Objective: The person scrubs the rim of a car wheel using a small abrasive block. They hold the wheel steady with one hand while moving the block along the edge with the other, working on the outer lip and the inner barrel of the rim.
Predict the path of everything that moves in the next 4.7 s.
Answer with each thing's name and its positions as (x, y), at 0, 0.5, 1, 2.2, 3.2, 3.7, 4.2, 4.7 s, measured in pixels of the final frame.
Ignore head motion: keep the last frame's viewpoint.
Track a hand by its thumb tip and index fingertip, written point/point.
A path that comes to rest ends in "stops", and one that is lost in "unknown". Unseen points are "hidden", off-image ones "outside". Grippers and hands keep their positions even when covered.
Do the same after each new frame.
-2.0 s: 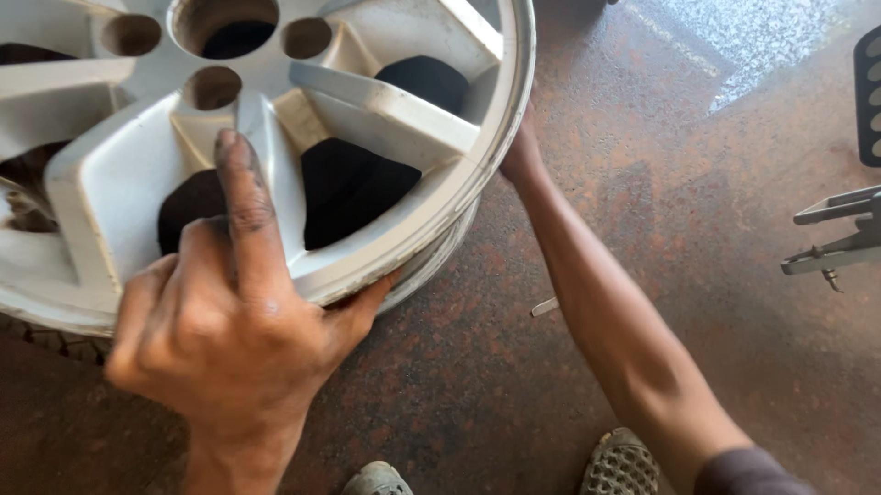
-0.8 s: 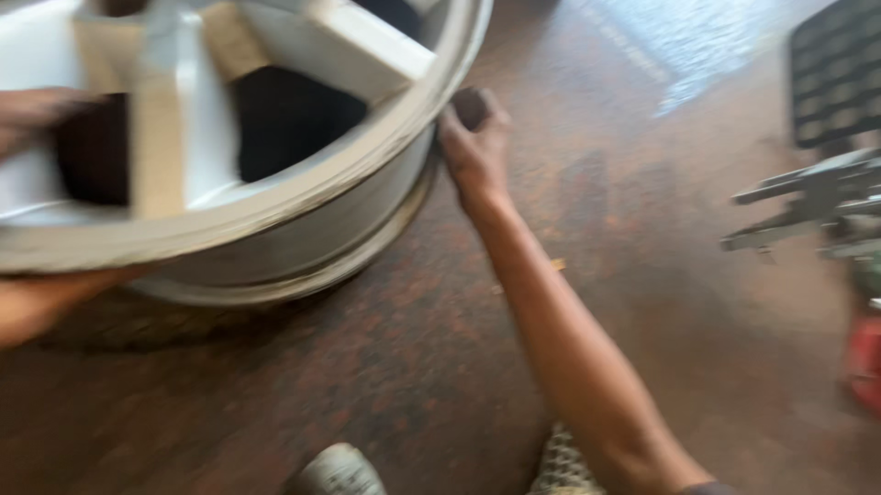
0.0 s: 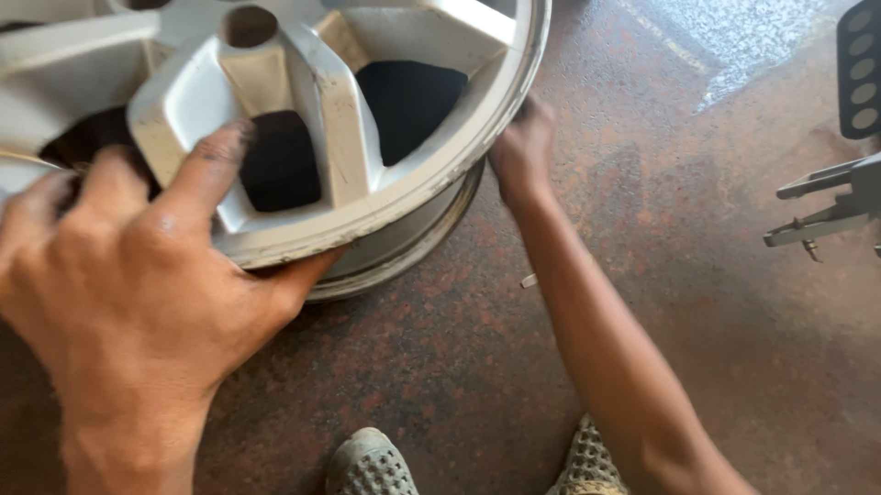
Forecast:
silver alloy wheel rim: (262, 96) (253, 104) (243, 58) (254, 88) (236, 113) (244, 95) (187, 49) (266, 62)
small dark abrasive block: (522, 110) (484, 203) hidden (516, 165) (521, 131) (502, 195) (490, 221) (534, 201)
left hand: (319, 249)/(225, 143) (324, 243)/(217, 132) (364, 241)/(253, 140) (332, 250)/(252, 129) (393, 217)/(303, 123) (382, 218)/(295, 120) (373, 262)/(270, 125) (322, 48)/(253, 112)
right hand: (481, 106)/(481, 99) (461, 198)/(471, 199) (482, 139)/(483, 128) (481, 149)/(491, 143) (471, 121)/(482, 105) (476, 176)/(480, 169) (477, 207)/(478, 213) (531, 180)/(530, 183)

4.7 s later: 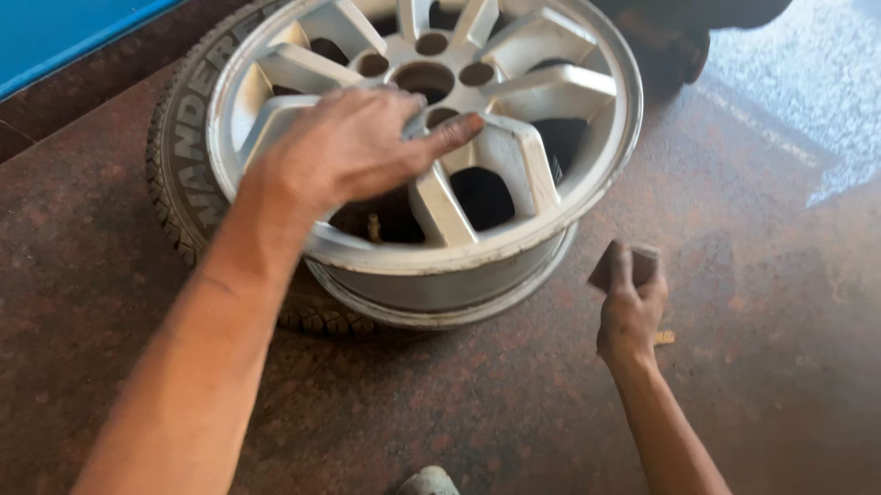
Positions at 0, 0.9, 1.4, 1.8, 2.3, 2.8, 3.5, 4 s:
silver alloy wheel rim: (427, 131) (404, 159) (406, 159) (414, 156) (401, 166) (396, 173) (393, 164) (396, 156)
small dark abrasive block: (622, 267) hidden hidden hidden (588, 247) (591, 234) (595, 215) (598, 193)
left hand: (474, 125)/(404, 163) (453, 266)/(391, 173) (446, 264)/(391, 176) (437, 272)/(385, 186) (435, 276)/(374, 188) (435, 274)/(374, 187) (417, 283)/(358, 194) (375, 286)/(380, 190)
right hand: (621, 246)/(619, 249) (650, 99)/(656, 80) (604, 152)/(582, 154) (583, 185)/(583, 176) (562, 236)/(569, 243) (575, 190)/(586, 176) (566, 197)/(571, 192) (564, 190)/(570, 187)

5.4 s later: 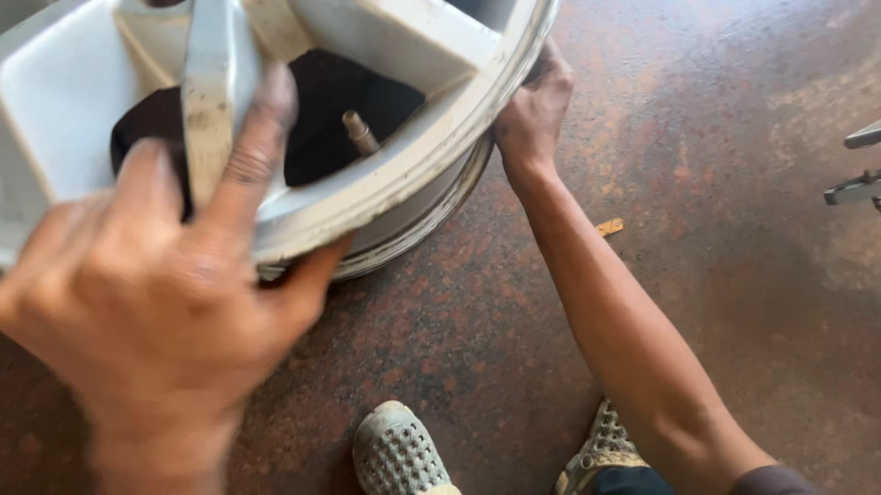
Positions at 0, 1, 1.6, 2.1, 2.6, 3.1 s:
silver alloy wheel rim: (241, 83) (253, 33) (251, 18) (257, 29) (248, 35) outside
small dark abrasive block: (537, 67) (476, 185) (495, 91) (499, 114) (499, 84) (514, 172)
left hand: (340, 231)/(244, 88) (386, 176)/(297, 66) (339, 209)/(284, 69) (337, 245)/(292, 99) (352, 222)/(289, 78) (418, 173)/outside
right hand: (489, 60)/(493, 42) (479, 168)/(465, 173) (486, 95)/(466, 114) (496, 104)/(475, 116) (491, 71)/(467, 99) (515, 158)/(489, 164)

